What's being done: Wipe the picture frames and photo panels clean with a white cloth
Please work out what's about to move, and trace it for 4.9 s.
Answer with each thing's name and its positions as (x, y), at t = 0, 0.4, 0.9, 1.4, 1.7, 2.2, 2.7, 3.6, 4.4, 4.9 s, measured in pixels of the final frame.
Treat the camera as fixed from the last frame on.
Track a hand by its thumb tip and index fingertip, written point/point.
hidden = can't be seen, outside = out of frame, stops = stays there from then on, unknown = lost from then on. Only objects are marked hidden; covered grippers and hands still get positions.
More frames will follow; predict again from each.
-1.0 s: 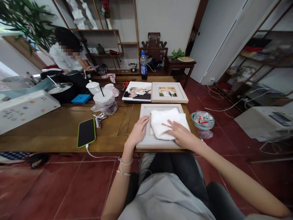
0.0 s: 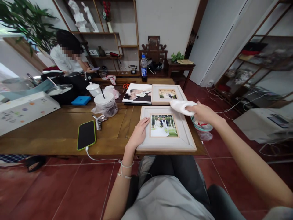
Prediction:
white cloth: (183, 108) (177, 109) (181, 129) (178, 126) (163, 134) (189, 130) (183, 103) (181, 116) (183, 137) (176, 106)
left hand: (145, 127)/(152, 120) (145, 127)/(152, 120) (148, 126)/(152, 120) (147, 126)/(152, 120) (151, 129)/(154, 122) (151, 127)/(153, 122) stops
right hand: (196, 112)/(185, 111) (181, 117)/(172, 111) (187, 146)/(174, 143) (172, 142)/(163, 132) (154, 151)/(150, 147) (197, 146)/(189, 148) (184, 116)/(175, 112) (186, 130)/(176, 121) (190, 155)/(173, 146) (178, 117)/(168, 111)

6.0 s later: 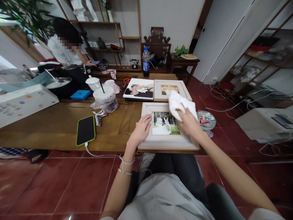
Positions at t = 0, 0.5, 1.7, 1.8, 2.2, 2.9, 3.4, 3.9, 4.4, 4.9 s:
white cloth: (181, 106) (164, 106) (172, 132) (179, 131) (188, 129) (182, 104) (186, 133) (180, 103) (182, 126) (179, 119)
right hand: (184, 121)/(173, 111) (165, 114)/(155, 113) (176, 147)/(164, 146) (187, 147)/(174, 147) (199, 147)/(185, 149) (186, 115)/(176, 112) (196, 148)/(179, 145) (183, 117)/(173, 110) (186, 140)/(170, 135) (183, 134)/(169, 126)

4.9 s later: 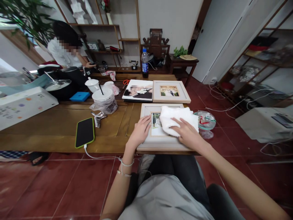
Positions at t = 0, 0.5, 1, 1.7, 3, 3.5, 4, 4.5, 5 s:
white cloth: (178, 120) (176, 112) (176, 134) (176, 116) (176, 127) (174, 125) (173, 112) (182, 149) (173, 108)
right hand: (182, 135)/(168, 127) (180, 125)/(168, 120) (188, 152)/(168, 143) (179, 129)/(165, 125) (183, 141)/(165, 139) (180, 139)/(164, 134) (174, 124)/(161, 122) (188, 168)/(166, 162) (175, 121)/(162, 116)

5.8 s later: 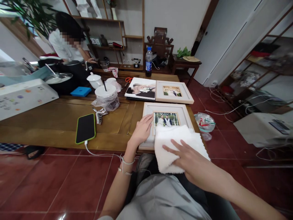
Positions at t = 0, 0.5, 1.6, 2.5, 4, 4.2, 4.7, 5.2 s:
white cloth: (179, 147) (174, 115) (170, 129) (204, 81) (186, 130) (188, 136) (182, 108) (188, 146)
right hand: (189, 167)/(169, 165) (179, 129)/(165, 126) (160, 145)/(152, 137) (197, 103)/(191, 97) (194, 145)/(176, 139) (203, 145)/(185, 139) (185, 121)/(175, 113) (201, 166)/(178, 152)

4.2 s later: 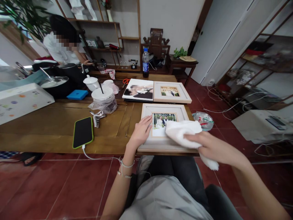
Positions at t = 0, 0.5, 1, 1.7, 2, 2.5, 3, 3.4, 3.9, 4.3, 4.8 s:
white cloth: (187, 136) (180, 108) (187, 146) (181, 104) (179, 115) (182, 139) (177, 104) (182, 131) (175, 131) (175, 104) (180, 135)
right hand: (202, 144)/(183, 139) (184, 120)/(173, 114) (200, 166)/(177, 152) (185, 116)/(173, 108) (184, 129)/(170, 121) (197, 158)/(173, 147) (180, 117)/(168, 108) (191, 148)/(170, 141) (186, 149)/(165, 141) (180, 117)/(166, 109) (189, 154)/(168, 146)

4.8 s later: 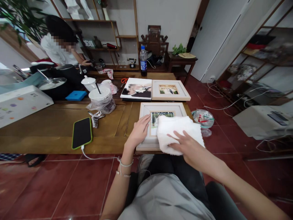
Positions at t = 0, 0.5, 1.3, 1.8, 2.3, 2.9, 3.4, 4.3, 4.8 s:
white cloth: (179, 133) (172, 123) (174, 132) (170, 124) (167, 104) (173, 140) (168, 108) (174, 133) (165, 103)
left hand: (149, 124)/(153, 117) (149, 124)/(153, 117) (149, 124)/(153, 117) (149, 124)/(153, 117) (149, 124)/(153, 117) (149, 124)/(153, 116) (149, 124)/(153, 117) (148, 124)/(153, 116) (150, 122)/(149, 111)
right hand: (188, 152)/(166, 145) (184, 138)/(165, 129) (184, 149)/(162, 145) (185, 140)/(165, 132) (169, 115)/(157, 115) (188, 155)/(165, 155) (171, 120)/(157, 116) (192, 147)/(168, 144) (165, 112)/(154, 111)

